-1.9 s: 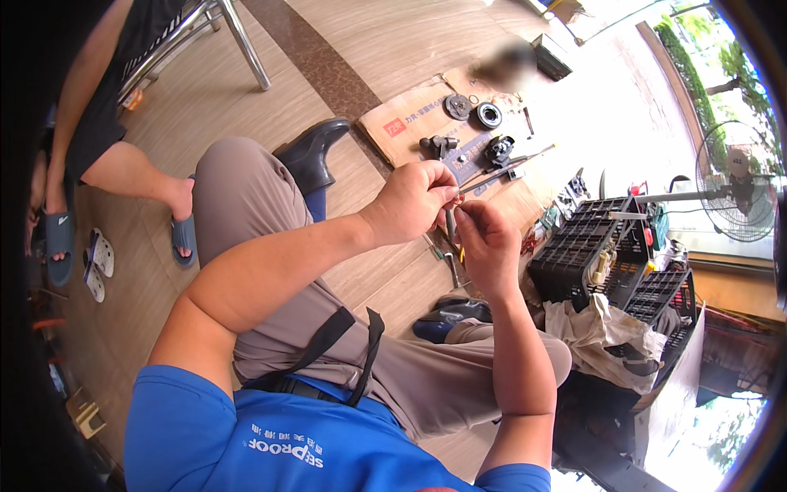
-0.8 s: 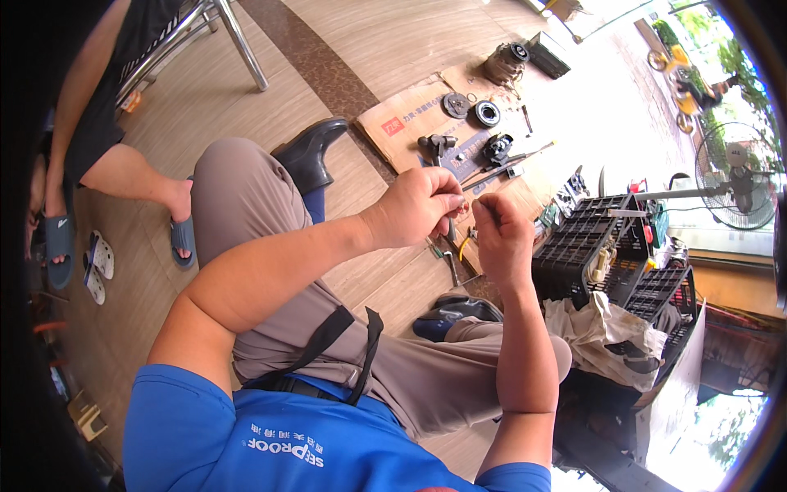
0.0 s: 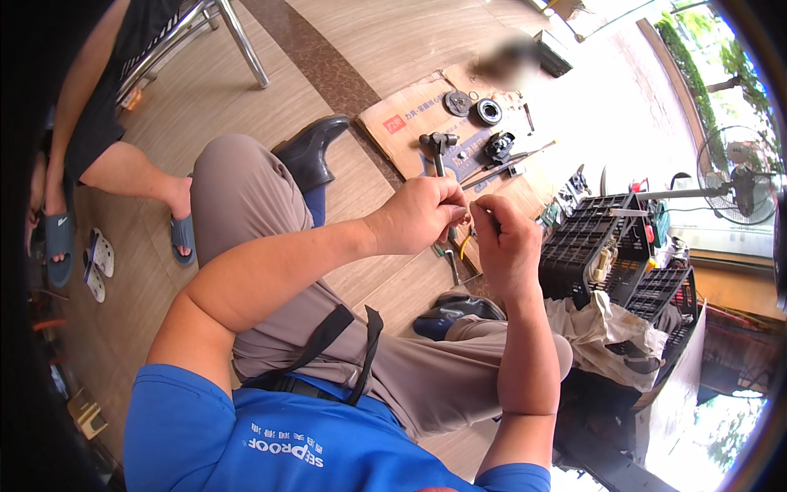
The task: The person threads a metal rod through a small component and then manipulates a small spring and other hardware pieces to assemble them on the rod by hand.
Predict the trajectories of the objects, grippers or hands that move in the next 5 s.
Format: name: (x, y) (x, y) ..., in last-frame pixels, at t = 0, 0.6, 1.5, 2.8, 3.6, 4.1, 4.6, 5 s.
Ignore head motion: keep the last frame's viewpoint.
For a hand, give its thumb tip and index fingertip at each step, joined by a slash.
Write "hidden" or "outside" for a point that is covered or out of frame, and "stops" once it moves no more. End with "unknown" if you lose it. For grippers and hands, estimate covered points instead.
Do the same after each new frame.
small copper-wound ring component: (466, 218) (466, 217) (459, 193) (457, 189) (465, 224) (464, 227) (464, 219) (465, 220)
left hand: (462, 211)/(460, 219) (464, 207)/(463, 214) (454, 184)/(455, 193) (456, 177)/(455, 189) (461, 213)/(459, 218) stops
right hand: (476, 210)/(478, 208) (482, 199)/(482, 202) (462, 210)/(461, 206) (462, 217)/(461, 216) (481, 211)/(480, 210) (492, 202)/(491, 200) (471, 220)/(465, 197) (477, 217)/(476, 214)

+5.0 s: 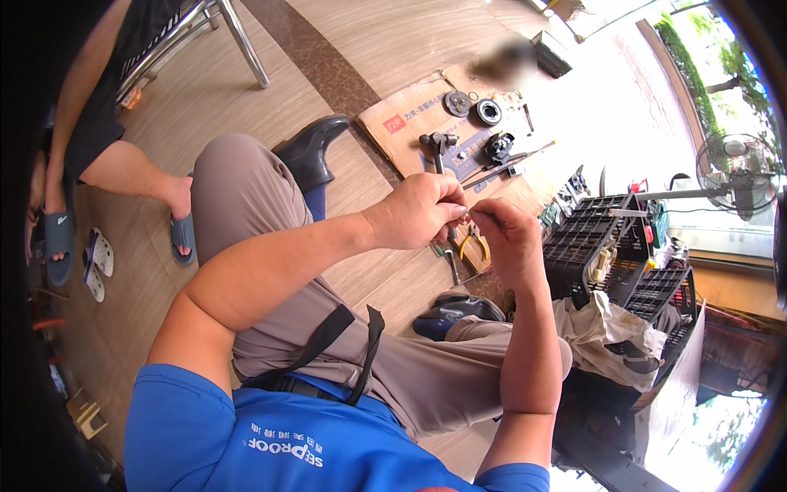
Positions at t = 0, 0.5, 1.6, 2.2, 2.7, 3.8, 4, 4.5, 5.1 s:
small copper-wound ring component: (465, 219) (463, 221) (460, 194) (458, 190) (459, 196) (462, 218) (462, 221) (461, 215) (463, 200)
left hand: (463, 209)/(461, 217) (461, 212)/(459, 219) (455, 183)/(455, 193) (454, 181)/(453, 191) (457, 182)/(455, 193) (458, 213)/(457, 217) (460, 215)/(459, 219) (458, 207)/(456, 215) (457, 191)/(455, 193)
right hand: (477, 216)/(476, 214) (475, 220)/(473, 218) (468, 205)/(461, 209) (496, 206)/(497, 181) (462, 210)/(460, 209) (472, 212)/(473, 209) (471, 210)/(472, 206) (474, 206)/(477, 205) (472, 215)/(475, 210)

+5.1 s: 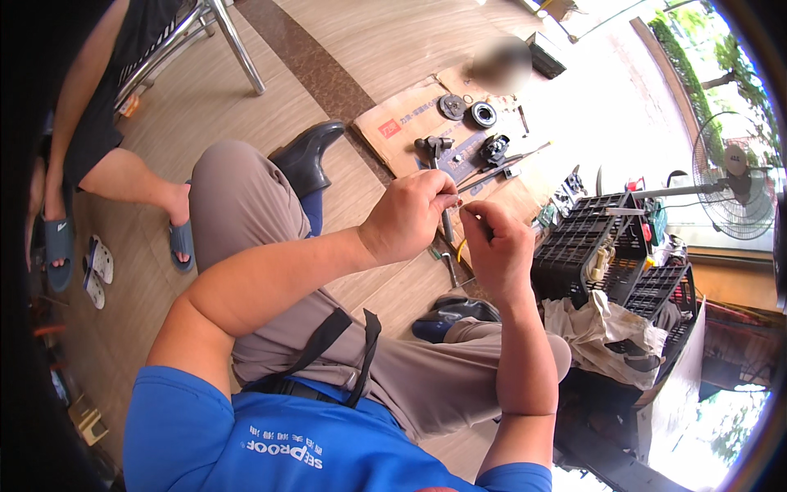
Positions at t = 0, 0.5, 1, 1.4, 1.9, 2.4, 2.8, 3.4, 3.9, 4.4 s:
small copper-wound ring component: (456, 202) (459, 209) (464, 216) (461, 210) (461, 206) (461, 210) (460, 207) (461, 215) (452, 191) (450, 188)
left hand: (450, 194)/(449, 196) (451, 201)/(451, 200) (458, 207)/(458, 207) (455, 207)/(450, 205) (452, 203)/(450, 200) (455, 204)/(458, 209) (453, 201)/(456, 203) (456, 209)/(456, 209) (446, 180)/(449, 188) (444, 177)/(446, 186)
right hand: (466, 217)/(469, 212) (470, 218)/(472, 213) (479, 206)/(481, 205) (476, 213)/(478, 212) (473, 220)/(475, 214) (470, 216)/(472, 210) (472, 217)/(475, 212) (473, 211)/(477, 210) (474, 204)/(472, 203) (459, 216)/(456, 203)

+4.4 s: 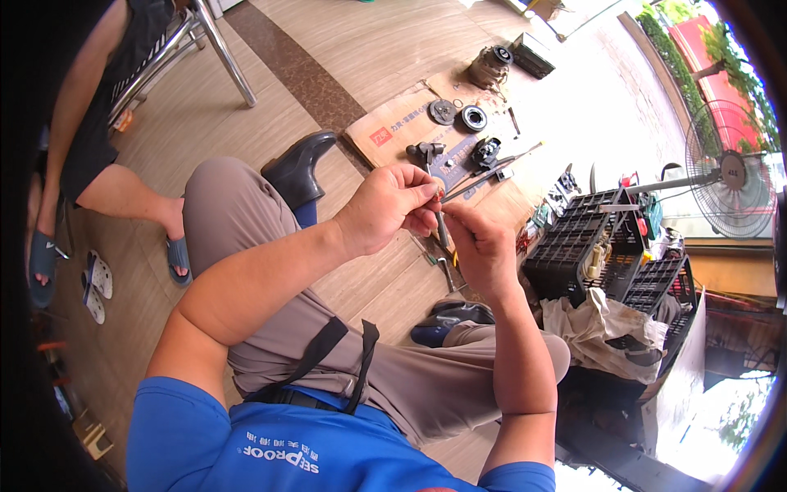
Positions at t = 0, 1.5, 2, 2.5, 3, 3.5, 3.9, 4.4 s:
small copper-wound ring component: (440, 194) (447, 221) (451, 225) (439, 197) (448, 227) (451, 223) (447, 208) (445, 203)
thin copper wire: (443, 204) (450, 216) (457, 213) (439, 210) (451, 217) (460, 210) (457, 206) (446, 212)
left hand: (433, 184)/(436, 193) (443, 214)/(442, 216) (447, 217)/(447, 223) (435, 186)/(437, 196) (444, 220)/(445, 224) (447, 215)/(449, 220) (444, 199)/(443, 207) (439, 196)/(441, 201)
right hand: (450, 221)/(446, 209) (455, 224)/(457, 220) (464, 212)/(464, 212) (446, 227)/(444, 217) (456, 221)/(458, 219) (468, 210)/(467, 210) (465, 216)/(466, 192) (448, 218)/(444, 215)

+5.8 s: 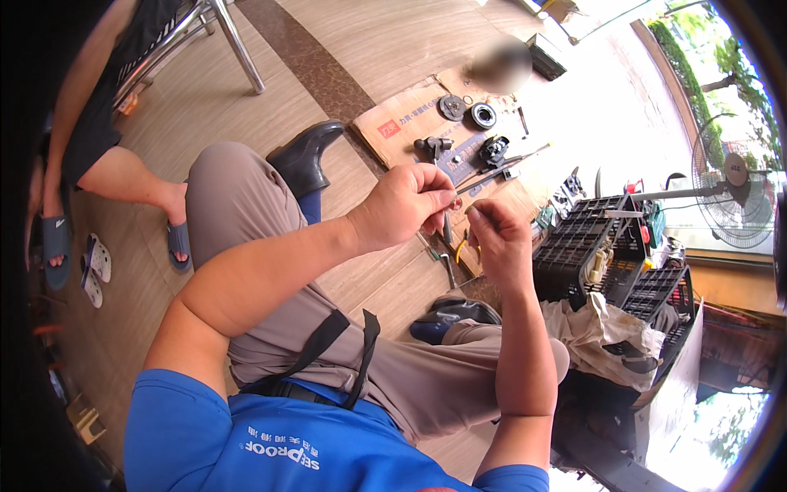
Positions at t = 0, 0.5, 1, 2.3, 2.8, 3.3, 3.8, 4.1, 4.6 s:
small copper-wound ring component: (456, 203) (447, 184) (452, 197) (454, 199) (448, 188) (450, 216) (461, 221) (451, 190) (450, 195)
thin copper wire: (466, 208) (449, 206) (452, 205) (462, 208) (450, 203) (455, 210) (470, 209) (462, 205) (451, 204)
left hand: (454, 194)/(452, 203) (443, 173)/(444, 184) (447, 187)/(447, 195) (450, 188)/(449, 198) (444, 176)/(445, 187) (448, 207)/(446, 209) (458, 213)/(456, 219) (445, 178)/(445, 189) (446, 183)/(446, 195)
right hand: (470, 212)/(467, 214) (454, 224)/(453, 217) (453, 212)/(454, 192) (466, 218)/(464, 216) (456, 220)/(454, 209) (463, 219)/(463, 216) (479, 206)/(478, 205) (470, 210)/(464, 209) (453, 210)/(451, 196)

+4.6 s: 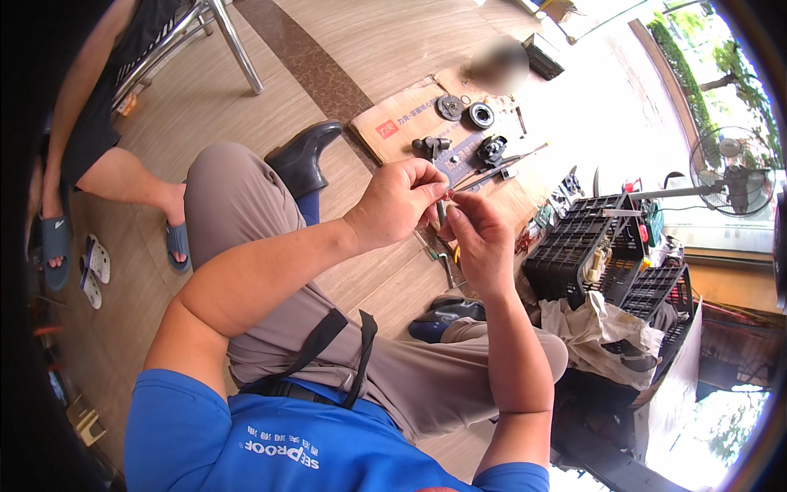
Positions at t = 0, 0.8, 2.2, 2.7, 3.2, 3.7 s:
small copper-wound ring component: (448, 194) (456, 223) (448, 196) (456, 221) (456, 227) (452, 229)
thin copper wire: (449, 203) (460, 211) (448, 206) (459, 212) stops
left hand: (444, 183)/(444, 194) (453, 214)/(453, 214) (444, 186)/(444, 195) (452, 212)/(451, 212) (454, 218)/(451, 225) (454, 221)/(452, 228)
right hand: (451, 209)/(449, 195) (466, 214)/(467, 211) (448, 216)/(448, 214) (463, 215)/(465, 214) (473, 211)/(473, 213) (468, 208)/(469, 207)

